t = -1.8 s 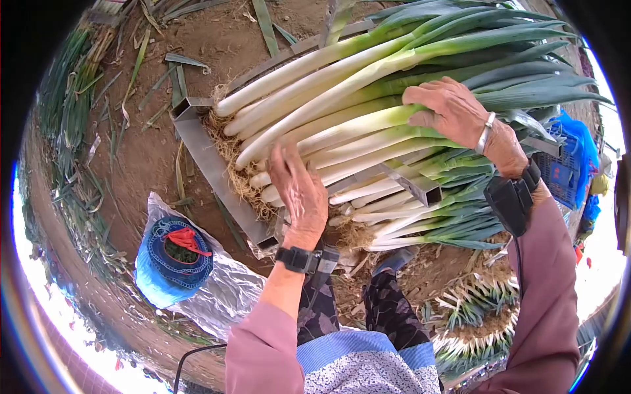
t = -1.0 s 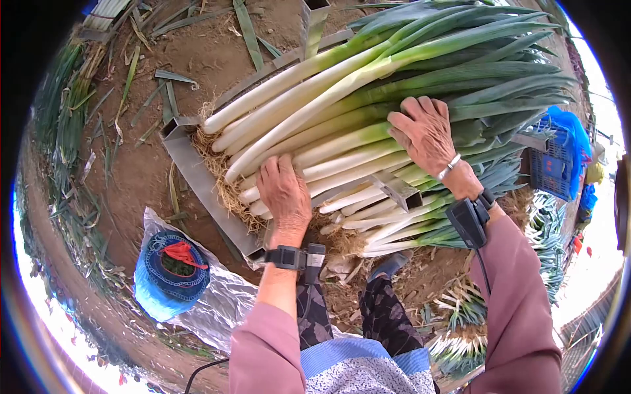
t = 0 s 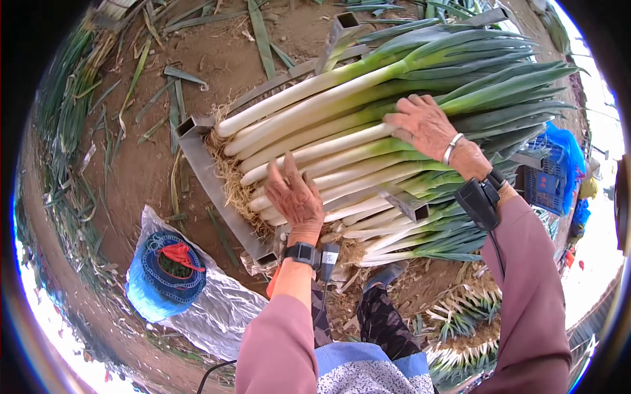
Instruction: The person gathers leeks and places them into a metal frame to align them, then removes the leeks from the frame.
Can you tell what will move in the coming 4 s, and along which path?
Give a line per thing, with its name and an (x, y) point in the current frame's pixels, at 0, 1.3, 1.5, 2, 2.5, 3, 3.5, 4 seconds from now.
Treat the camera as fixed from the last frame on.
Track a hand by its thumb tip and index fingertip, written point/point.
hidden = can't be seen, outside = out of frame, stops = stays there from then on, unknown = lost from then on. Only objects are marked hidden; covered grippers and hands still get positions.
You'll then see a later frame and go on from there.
leek with splayed leaves: hidden (428, 223) (427, 221) (505, 268) (410, 114) (374, 95) (379, 114) (372, 112)
left hand: (305, 171)/(289, 155) (272, 164)/(264, 149) (267, 167)/(264, 155) (292, 168)/(280, 155) (303, 172)/(288, 158) (302, 173)/(289, 155) (299, 169)/(284, 152) (305, 156)/(288, 140)
right hand: (393, 132)/(390, 119) (430, 232)/(429, 219) (433, 223)/(430, 213) (508, 265)/(510, 258) (417, 116)/(406, 95) (374, 105)/(366, 92) (386, 118)/(371, 107) (477, 81)/(480, 69)

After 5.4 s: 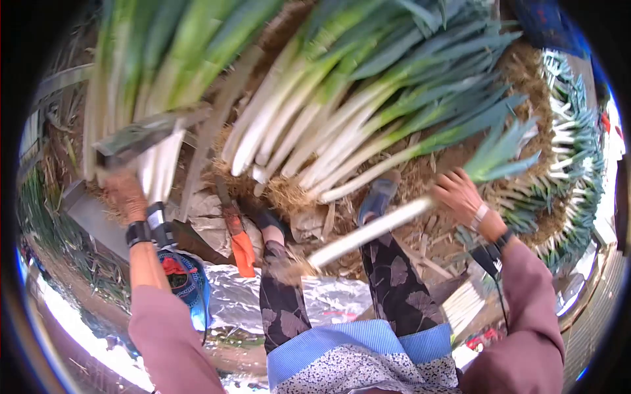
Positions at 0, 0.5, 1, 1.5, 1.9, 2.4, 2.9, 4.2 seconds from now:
straight leek with stringy roots: (439, 200) hidden (84, 76) (62, 81) (62, 81) (62, 81) (62, 81) (80, 51)
left hand: (121, 165)/(116, 164) (136, 154)/(122, 151) (116, 159)/(106, 153) (120, 156)/(109, 150) (120, 157)/(109, 151) (119, 156)/(110, 151) (100, 76)/(76, 69) (123, 40)/(112, 34)

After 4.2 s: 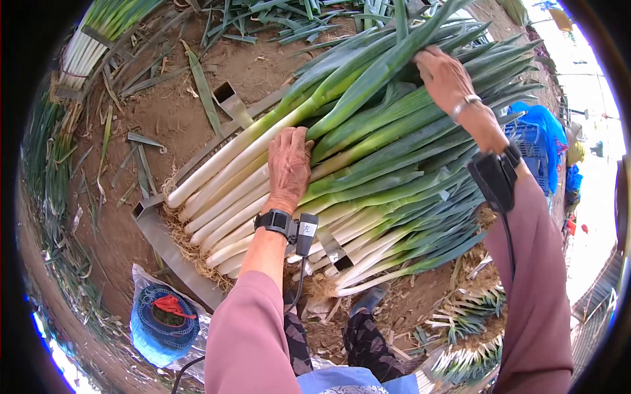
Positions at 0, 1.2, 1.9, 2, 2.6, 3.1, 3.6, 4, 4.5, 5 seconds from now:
straight leek with stringy roots: (304, 136) (287, 157) (299, 139) stops
long leek with bushy roots: (412, 270) (412, 270) (412, 270) (412, 270) (412, 270) (398, 271) (408, 274) (429, 292) (459, 254) (377, 200)
left hand: (309, 144)/(306, 130) (303, 149)/(304, 132) (247, 205)/(222, 184) (247, 204)/(221, 183) (225, 222)/(213, 203) (200, 223)/(199, 209) (209, 220)/(198, 204) (381, 334)/(383, 316) (300, 309)/(274, 301) (248, 281)/(240, 260)
right hand: (421, 61)/(422, 56) (317, 136)/(301, 106) (313, 181)/(299, 145) (353, 236)/(344, 208) (385, 302)/(384, 299) (392, 267)/(396, 272) (403, 272)/(404, 271) (422, 294)/(423, 287) (493, 247)/(480, 229) (383, 188)/(396, 180)

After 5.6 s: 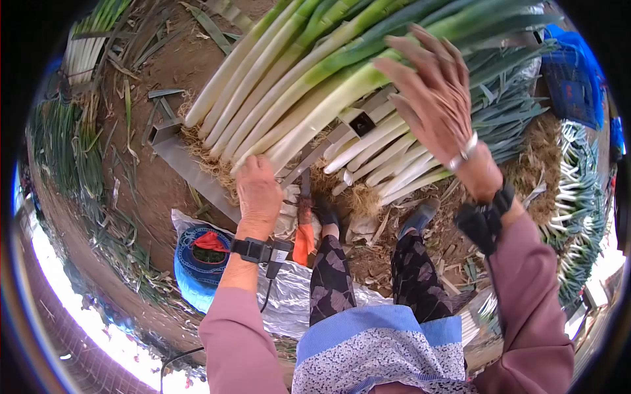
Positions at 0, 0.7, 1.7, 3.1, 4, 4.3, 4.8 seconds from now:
long leek with bushy roots: (370, 77) (363, 79) (361, 79) (369, 86) (353, 95) (355, 99) (369, 85)
left hand: (267, 183)/(263, 161) (270, 174)/(261, 159) (278, 172)/(264, 152) (255, 159)/(265, 165) (270, 186)/(264, 166) stops
right hand: (402, 88)/(386, 61) (384, 76)/(380, 65) (378, 73)/(368, 66) (388, 85)/(367, 68) (304, 95)/(295, 89) (320, 111)/(315, 105) (264, 143)/(253, 125)

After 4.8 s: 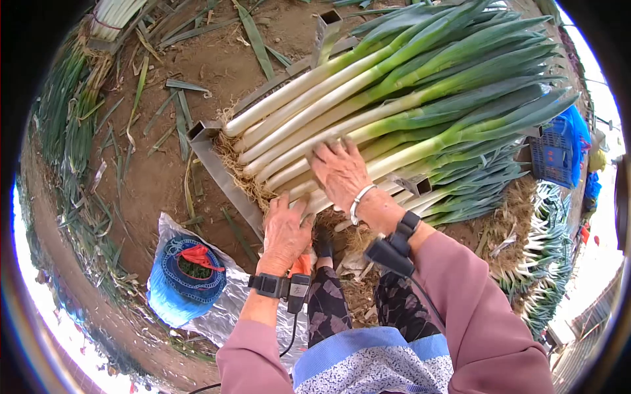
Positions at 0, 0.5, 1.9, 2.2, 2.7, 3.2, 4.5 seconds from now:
curved leek with broad leaves: hidden hidden (429, 162) (429, 162) (430, 166) (489, 250) (408, 102)
left hand: (311, 219)/(306, 196) (311, 215)/(296, 182) (308, 213)/(284, 178) (314, 212)/(289, 182) (300, 215)/(284, 180) (305, 215)/(282, 178) (315, 217)/(289, 183)
right hand: (315, 175)/(308, 156) (324, 183)/(318, 170) (432, 220)/(431, 211) (435, 203)/(432, 191) (430, 172)/(425, 164) (485, 257)/(486, 238) (404, 115)/(412, 96)

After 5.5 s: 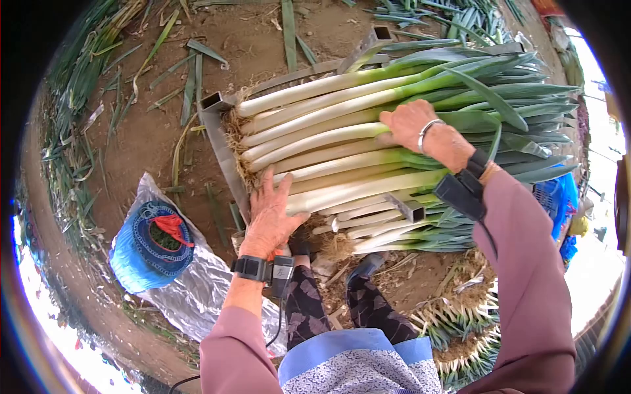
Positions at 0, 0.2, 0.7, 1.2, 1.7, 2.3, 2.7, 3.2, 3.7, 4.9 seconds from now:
curved leek with broad leaves: (389, 128) (390, 130) (387, 123) (388, 128) (389, 114) (388, 123) (379, 126) (379, 126) (379, 126) hidden
left hand: (304, 216)/(288, 175) (303, 217)/(287, 175) (302, 217)/(289, 176) (301, 217)/(288, 176) (302, 217)/(289, 176) (305, 218)/(292, 177) (304, 217)/(290, 177) (306, 217)/(295, 183) (302, 218)/(294, 183) (359, 251)/(363, 224)
right hand: (380, 141)/(393, 125) (387, 135)/(389, 123) (382, 132)/(377, 124) (527, 108)/(530, 105) (437, 118)/(432, 97) (426, 121)/(419, 113) (358, 133)/(344, 100) (343, 144)/(333, 110) (462, 228)/(461, 208) (404, 235)/(398, 237)

